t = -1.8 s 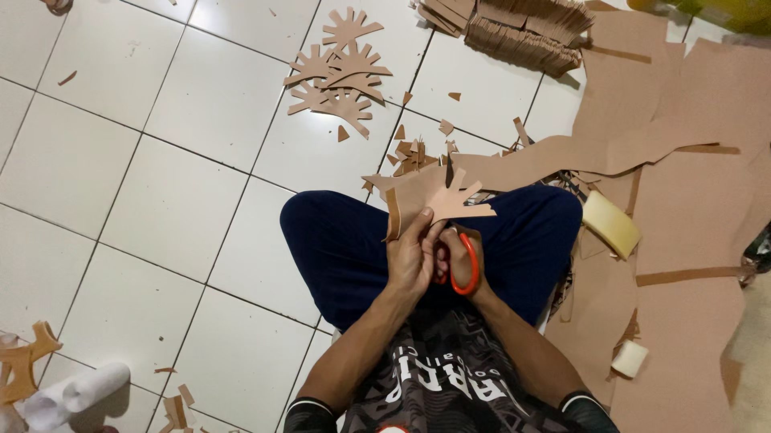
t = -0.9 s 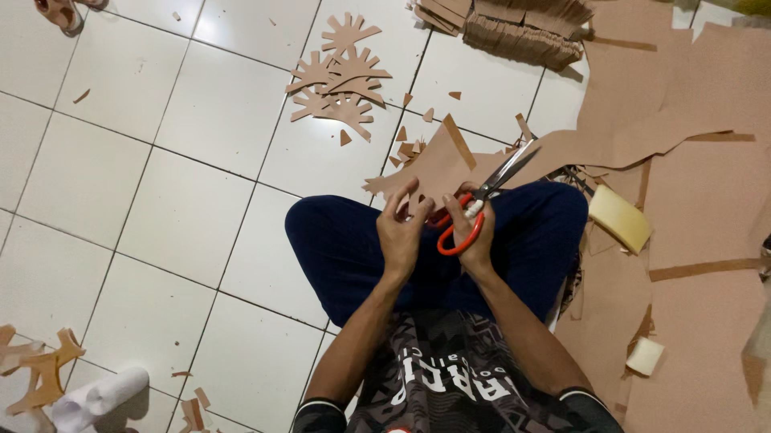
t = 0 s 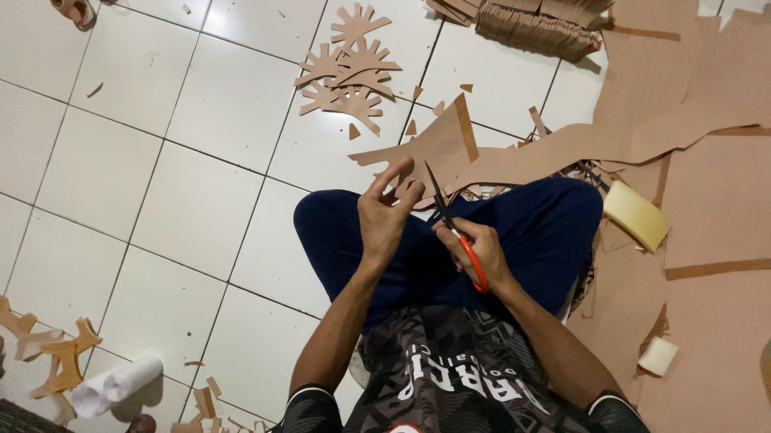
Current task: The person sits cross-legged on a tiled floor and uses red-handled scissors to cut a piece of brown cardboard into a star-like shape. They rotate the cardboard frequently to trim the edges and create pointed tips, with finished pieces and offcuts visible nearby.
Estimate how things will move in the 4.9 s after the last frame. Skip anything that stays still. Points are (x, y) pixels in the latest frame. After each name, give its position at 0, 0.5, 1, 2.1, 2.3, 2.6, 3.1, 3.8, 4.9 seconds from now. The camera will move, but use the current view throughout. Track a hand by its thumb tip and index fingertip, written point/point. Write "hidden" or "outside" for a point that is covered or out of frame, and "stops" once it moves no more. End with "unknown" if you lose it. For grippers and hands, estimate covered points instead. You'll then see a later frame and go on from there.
red-handled scissors: (451, 226) (454, 233) (468, 236) (465, 237) (466, 234) (461, 237) (463, 242) (451, 240) (490, 203)
star-shaped brown cardboard cutout: (428, 152) (432, 161) (456, 186) (433, 200) (436, 202) (437, 204) (423, 197) (407, 206) (438, 202)
left hand: (421, 186)/(409, 161) (416, 189)/(367, 138) (432, 197)/(439, 181) (425, 198)/(419, 186) (426, 204)/(422, 190) (431, 208)/(433, 202) (420, 191)/(415, 188) (410, 210)/(412, 206) (419, 204)/(408, 191)
right hand: (440, 230)/(436, 233) (441, 236)/(446, 237) (455, 240)/(455, 258) (456, 236)/(459, 257) (456, 234)/(451, 252) (464, 222)/(450, 239) (445, 228)/(442, 244) (443, 248)/(444, 255) (460, 205)/(464, 205)

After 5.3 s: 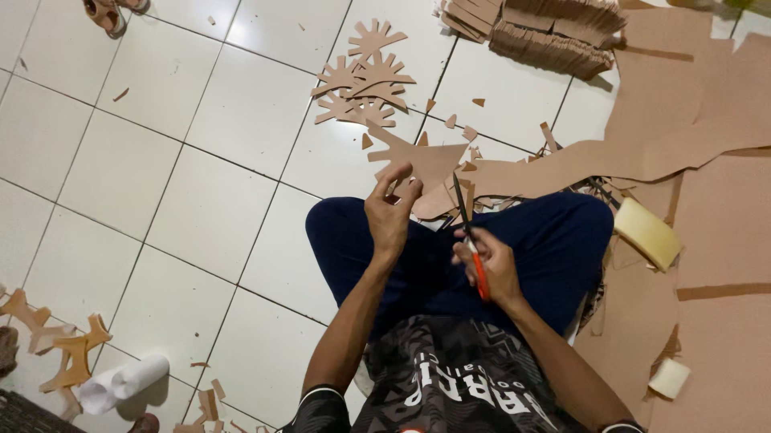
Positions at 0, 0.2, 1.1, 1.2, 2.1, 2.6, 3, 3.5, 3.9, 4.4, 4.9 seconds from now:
red-handled scissors: (470, 237) (460, 239) (468, 241) (471, 242) (470, 245) (472, 247) (473, 246) (474, 249) (471, 252) (502, 225) (483, 228)
star-shaped brown cardboard cutout: (419, 166) (423, 166) (433, 177) (435, 180) (441, 210) (453, 217) (447, 226) (458, 225) (461, 225) (456, 233) (424, 178)
left hand: (420, 183)/(409, 164) (425, 188)/(413, 167) (428, 189)/(377, 149) (425, 190)/(383, 150) (434, 217)/(425, 196) (446, 204)/(444, 188) (439, 209)/(434, 202) (440, 215)/(431, 219) (442, 218)/(433, 220) (443, 232)/(443, 210) (435, 201)/(420, 178)
right hand: (455, 245)/(454, 231) (449, 245)/(443, 240) (454, 247)/(454, 251) (458, 248)/(456, 249) (464, 252)/(456, 261) (463, 256)/(461, 266) (466, 256)/(458, 266) (471, 241)/(460, 262) (465, 242)/(456, 267) (474, 229)/(479, 219) (466, 230)/(470, 213)

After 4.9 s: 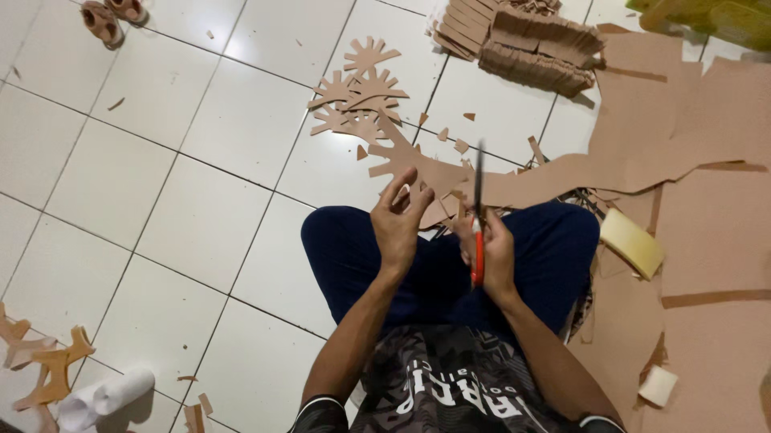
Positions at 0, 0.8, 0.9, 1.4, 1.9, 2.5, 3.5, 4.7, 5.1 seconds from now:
red-handled scissors: (478, 221) (457, 242) (458, 243) (460, 244) (463, 247) (467, 247) (466, 251) (473, 246) (484, 253)
star-shaped brown cardboard cutout: (417, 170) (414, 173) (415, 175) (421, 197) (425, 210) (433, 221) (456, 229) (355, 118) (355, 118)
left hand: (429, 192)/(413, 170) (428, 202)/(414, 177) (429, 204)/(415, 179) (423, 203)/(380, 158) (426, 214)/(405, 181) (422, 226)/(417, 211) (441, 214)/(432, 187) (430, 189)/(416, 178) (447, 185)/(440, 160)
right hand: (461, 223)/(464, 207) (444, 247)/(439, 243) (445, 246)/(445, 252) (451, 254)/(442, 252) (457, 255)/(444, 257) (459, 249)/(462, 270) (452, 239)/(443, 248) (464, 239)/(453, 256) (472, 244)/(461, 258)

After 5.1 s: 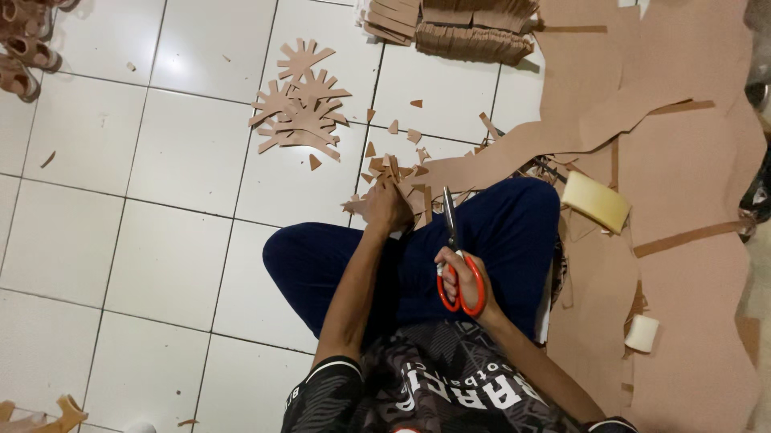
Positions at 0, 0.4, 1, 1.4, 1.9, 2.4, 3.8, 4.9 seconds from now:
red-handled scissors: (455, 251) (447, 252) (467, 272) (481, 253) (489, 255) (482, 261) (481, 274) (436, 280)
long wavy cardboard strip: (551, 136) (554, 135) (498, 132) (519, 125) (523, 129) (520, 129) (515, 139) (499, 149)
fan-shaped brown cardboard piece: hidden hidden hidden hidden hidden hidden (446, 264) (396, 285)
left hand: (407, 184)/(395, 160) (430, 177)/(423, 170) (419, 182)/(426, 153) (447, 188)/(447, 153) (460, 207)/(455, 172) (451, 210)/(454, 173) (449, 231)/(444, 206) (399, 247)/(394, 234)
right hand: (441, 244)/(433, 260) (431, 244)/(425, 260) (455, 264)/(441, 259) (476, 253)/(458, 252) (477, 259)/(475, 275) (474, 266)/(466, 278) (466, 271)/(470, 293) (422, 272)/(439, 302)

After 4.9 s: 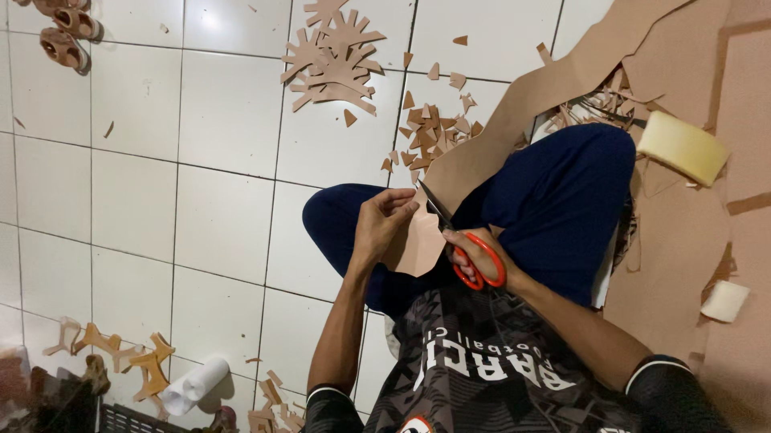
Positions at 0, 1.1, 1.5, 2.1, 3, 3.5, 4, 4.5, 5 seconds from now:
red-handled scissors: (457, 237) (465, 220) (482, 198) (447, 211) (447, 209) (445, 205) (450, 210) (457, 210) (456, 214)
fan-shaped brown cardboard piece: (416, 241) (429, 242) (373, 129) (357, 130) (360, 136) (375, 141) (380, 150) (401, 170) (405, 179)
left hand: (419, 202)/(415, 190) (429, 203)/(420, 196) (342, 146)/(336, 138) (383, 164)/(381, 155) (391, 170)/(385, 158) (393, 173)/(387, 162) (387, 170)/(376, 151) (404, 186)/(393, 166) (412, 190)/(386, 159)
right hand: (442, 228)/(459, 258) (457, 222)/(458, 244) (468, 190)/(456, 204) (433, 216)/(436, 214) (432, 215)/(441, 222) (433, 210)/(432, 213) (436, 218)/(451, 231) (441, 212)/(440, 222) (445, 217)/(453, 239)

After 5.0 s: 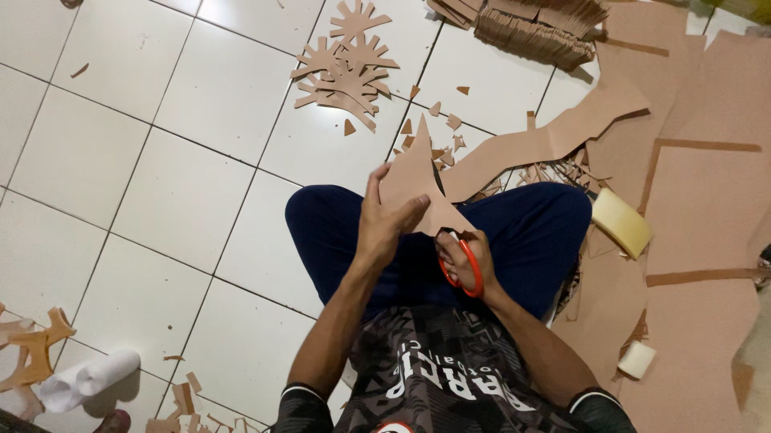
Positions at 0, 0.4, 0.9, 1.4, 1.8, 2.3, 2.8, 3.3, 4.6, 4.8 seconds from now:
fan-shaped brown cardboard piece: (414, 186) (433, 212) (433, 221) (434, 215) (367, 133) (363, 155) (383, 133) (400, 145) (425, 175) (425, 176)
left hand: (421, 198)/(398, 164) (423, 199)/(418, 171) (425, 194)/(422, 169) (411, 177)/(393, 150) (392, 160)/(381, 147) (401, 171)/(391, 157) (399, 177)/(365, 136) (412, 196)/(393, 155) (404, 165)/(395, 134) (400, 169)/(395, 157)
right hand: (441, 234)/(444, 257) (447, 238)/(438, 241) (450, 241)/(442, 252) (443, 227)/(438, 240) (431, 230)/(435, 246) (431, 233)/(428, 247) (429, 238)/(428, 246) (425, 237)/(424, 242) (442, 244)/(432, 246) (447, 238)/(436, 244)

